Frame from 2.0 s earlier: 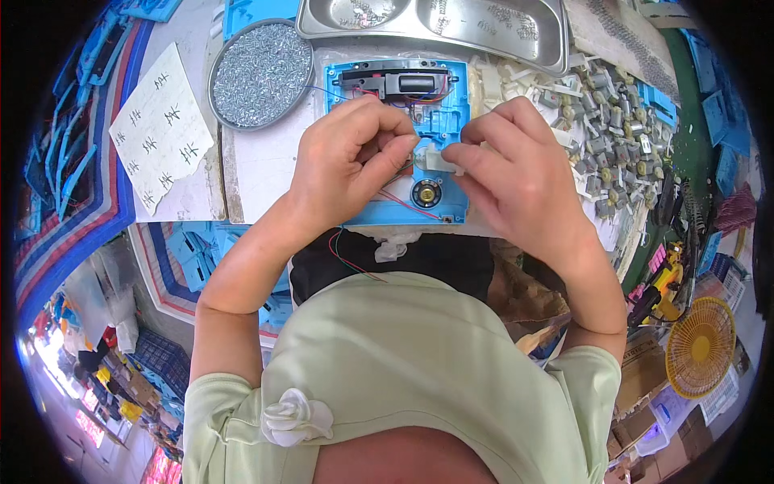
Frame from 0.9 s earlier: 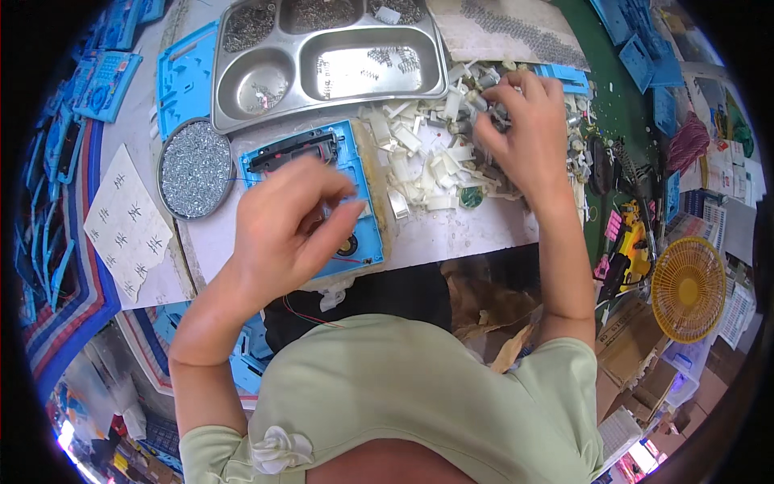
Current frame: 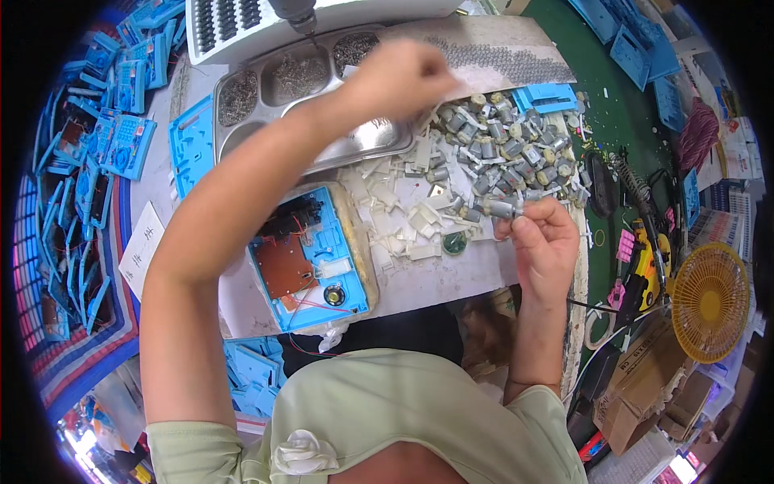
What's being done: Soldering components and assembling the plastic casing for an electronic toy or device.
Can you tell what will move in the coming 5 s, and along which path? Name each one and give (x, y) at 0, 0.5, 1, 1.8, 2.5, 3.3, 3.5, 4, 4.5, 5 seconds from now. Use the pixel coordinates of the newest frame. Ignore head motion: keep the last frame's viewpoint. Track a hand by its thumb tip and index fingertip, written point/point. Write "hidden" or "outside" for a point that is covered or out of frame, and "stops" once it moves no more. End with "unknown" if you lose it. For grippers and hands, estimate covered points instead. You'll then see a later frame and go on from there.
small metal motor with white lever: (499, 209) (514, 229) (464, 234) (382, 287) (372, 306) (398, 240) (380, 223) (343, 229) stops
left hand: (457, 90)/(437, 85) (422, 48)/(415, 43) (392, 243)/(402, 229) (365, 312)/(356, 295) (345, 312)/(335, 308) (313, 247)/(295, 226) (313, 234)/(307, 223) (291, 270)/(285, 258) (292, 254)/(283, 253) (294, 261)/(288, 249)
right hand: (512, 225)/(521, 215) (505, 256)/(511, 192) (472, 247)/(460, 218) (379, 314)/(362, 266) (368, 322)/(356, 304) (393, 257)/(390, 235) (377, 242)/(375, 220) (348, 238)/(340, 219) (346, 238)/(340, 220) (332, 260)/(333, 254)

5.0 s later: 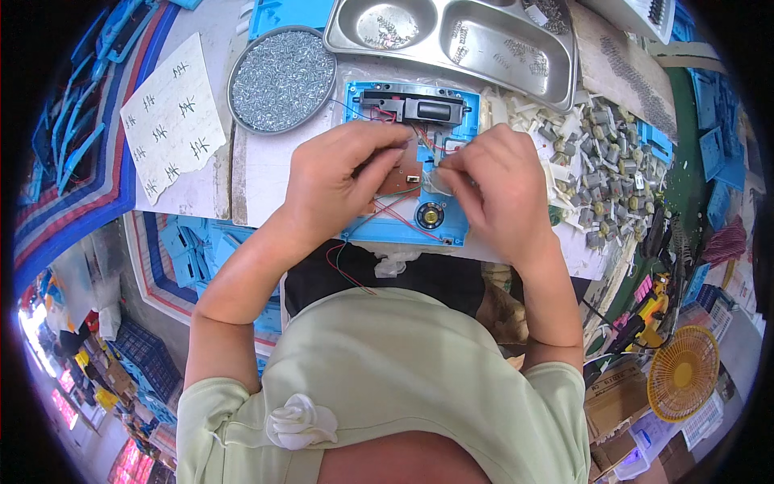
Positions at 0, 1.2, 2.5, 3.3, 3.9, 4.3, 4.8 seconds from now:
black soldering iron: (676, 252) (676, 252) (536, 221) (538, 220) (544, 218) stops
thin yellow wire: (417, 140) (450, 144) (460, 142) (462, 142) (460, 143) (452, 142) hidden
left hand: (399, 156)/(403, 138) (434, 151)/(439, 143) (438, 148)/(446, 138) (441, 148)/(446, 138) (443, 147)/(447, 136) (422, 142)/(437, 128) (430, 159)/(439, 152)
right hand: (445, 175)/(457, 170) (612, 240)/(618, 238) (518, 235)/(536, 218) (526, 234)/(541, 217) (531, 234)/(548, 216) (533, 233)/(552, 215) (531, 227)/(554, 208)

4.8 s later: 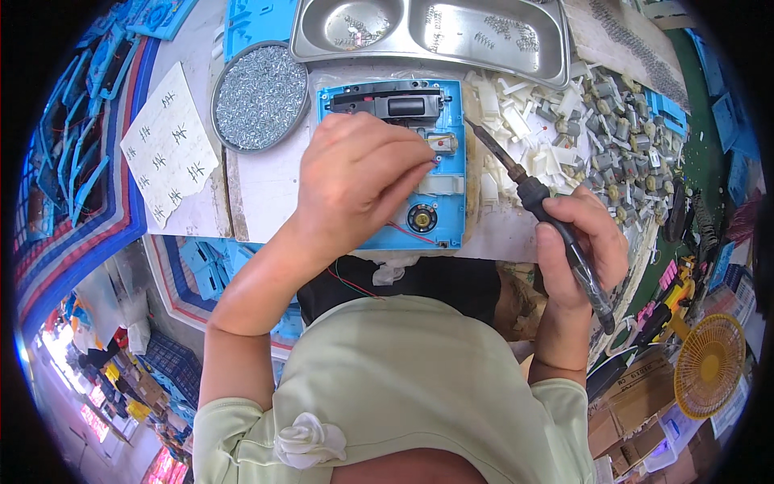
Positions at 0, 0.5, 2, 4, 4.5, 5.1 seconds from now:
black soldering iron: (542, 208) (475, 128) (452, 125) (514, 238) (520, 237) (532, 236)
thin dark blue wire: (437, 157) (438, 149) (414, 140) (444, 152) (444, 151) (405, 143)
left hand: (413, 159)/(418, 151) (424, 160)/(424, 149) (392, 145)/(398, 135) (422, 159)/(431, 149) (422, 158)/(431, 149) (359, 139)/(355, 115)
right hand: (530, 223)/(554, 199) (448, 165)/(463, 110) (434, 146)/(440, 106) (500, 246)/(514, 234) (505, 247)/(523, 233) (515, 244)/(534, 228)

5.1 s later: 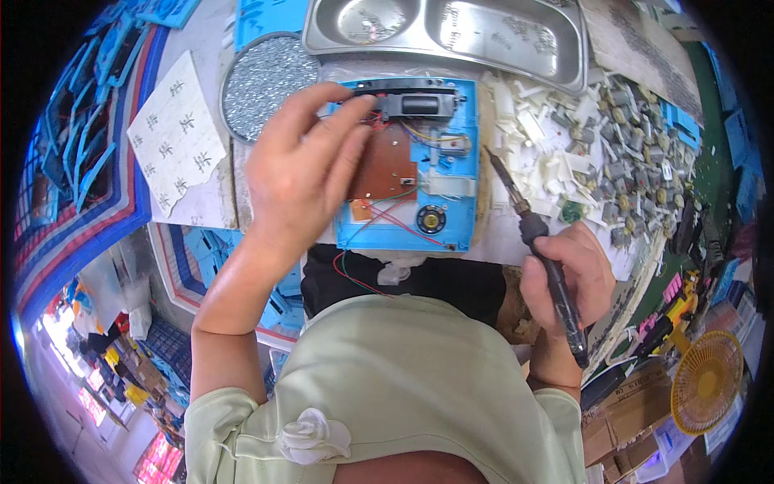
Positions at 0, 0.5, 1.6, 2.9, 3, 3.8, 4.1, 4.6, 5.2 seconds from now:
black soldering iron: (542, 244) (541, 239) (531, 216) (490, 212) (490, 212) (490, 214) (488, 213) (494, 216) (523, 219)
thin red wire: (376, 121) (360, 140) (413, 126) (404, 122) stops
thin dark blue wire: hidden (354, 132) hidden hidden hidden hidden hidden hidden (379, 131)
left hand: (371, 137)/(368, 111) (335, 163)/(333, 151) (395, 141)/(395, 128) (396, 133)/(390, 127) (395, 133)/(390, 126) unknown
right hand: (524, 250)/(544, 236) (522, 247)/(545, 234) (510, 229)/(536, 210) (476, 225)/(486, 204) (475, 224)/(486, 204) (473, 227)/(483, 210) (472, 226)/(483, 209) (480, 229)/(494, 210) (503, 228)/(524, 213)

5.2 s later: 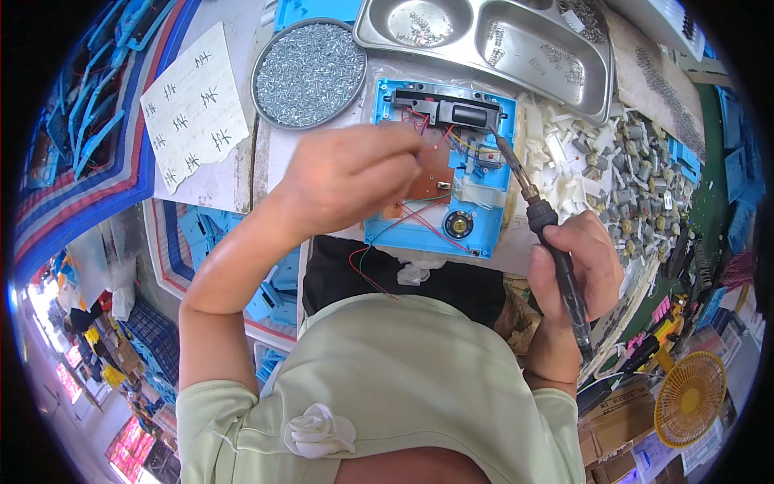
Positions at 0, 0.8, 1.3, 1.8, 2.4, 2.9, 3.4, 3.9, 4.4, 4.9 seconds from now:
black soldering iron: (550, 232) (544, 226) (546, 200) (549, 180) (515, 219) (514, 216) (516, 221) (514, 218) (508, 218) (522, 230)
thin dark blue wire: (422, 133) (446, 153) (441, 134) (443, 127) stops
left hand: (407, 168)/(409, 161) (414, 194)/(434, 179) (423, 142)/(431, 131) (432, 136)/(431, 126) (434, 137)/(431, 128) (437, 136)/(430, 131) (436, 137)/(434, 128) (435, 136)/(433, 128) (438, 136)/(428, 132) (437, 136)/(428, 133)
right hand: (529, 239)/(553, 227) (524, 233)/(548, 220) (490, 235)/(536, 203) (503, 213)/(537, 184) (505, 225)/(516, 211) (501, 224)/(514, 210) (502, 229)/(515, 216) (502, 226)/(515, 211) (496, 229)/(504, 215) (506, 239)/(518, 226)

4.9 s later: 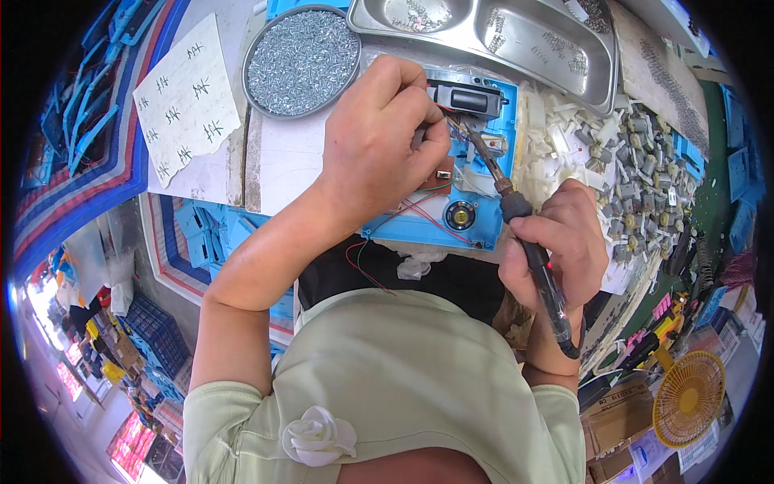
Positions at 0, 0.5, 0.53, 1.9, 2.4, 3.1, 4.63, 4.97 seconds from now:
black soldering iron: (524, 223) (540, 226) (540, 226) (549, 267) (544, 264) (573, 268) (557, 272) (655, 315)
thin green wire: (427, 190) (427, 190) (427, 190) (460, 203) (459, 203) (468, 198) (466, 203) hidden
left hand: (434, 124)/(425, 120) (434, 123)/(425, 119) (434, 123)/(425, 119) (441, 198)/(457, 188) (439, 197)/(455, 188) (446, 195)/(463, 185) (440, 198)/(452, 194) (435, 197)/(447, 188)
right hand: (507, 232)/(520, 219) (524, 232)/(539, 220) (525, 233)/(539, 220) (544, 281)/(550, 261) (538, 275)/(540, 257) (564, 287)/(576, 262) (549, 285)/(559, 264) (659, 331)/(663, 311)

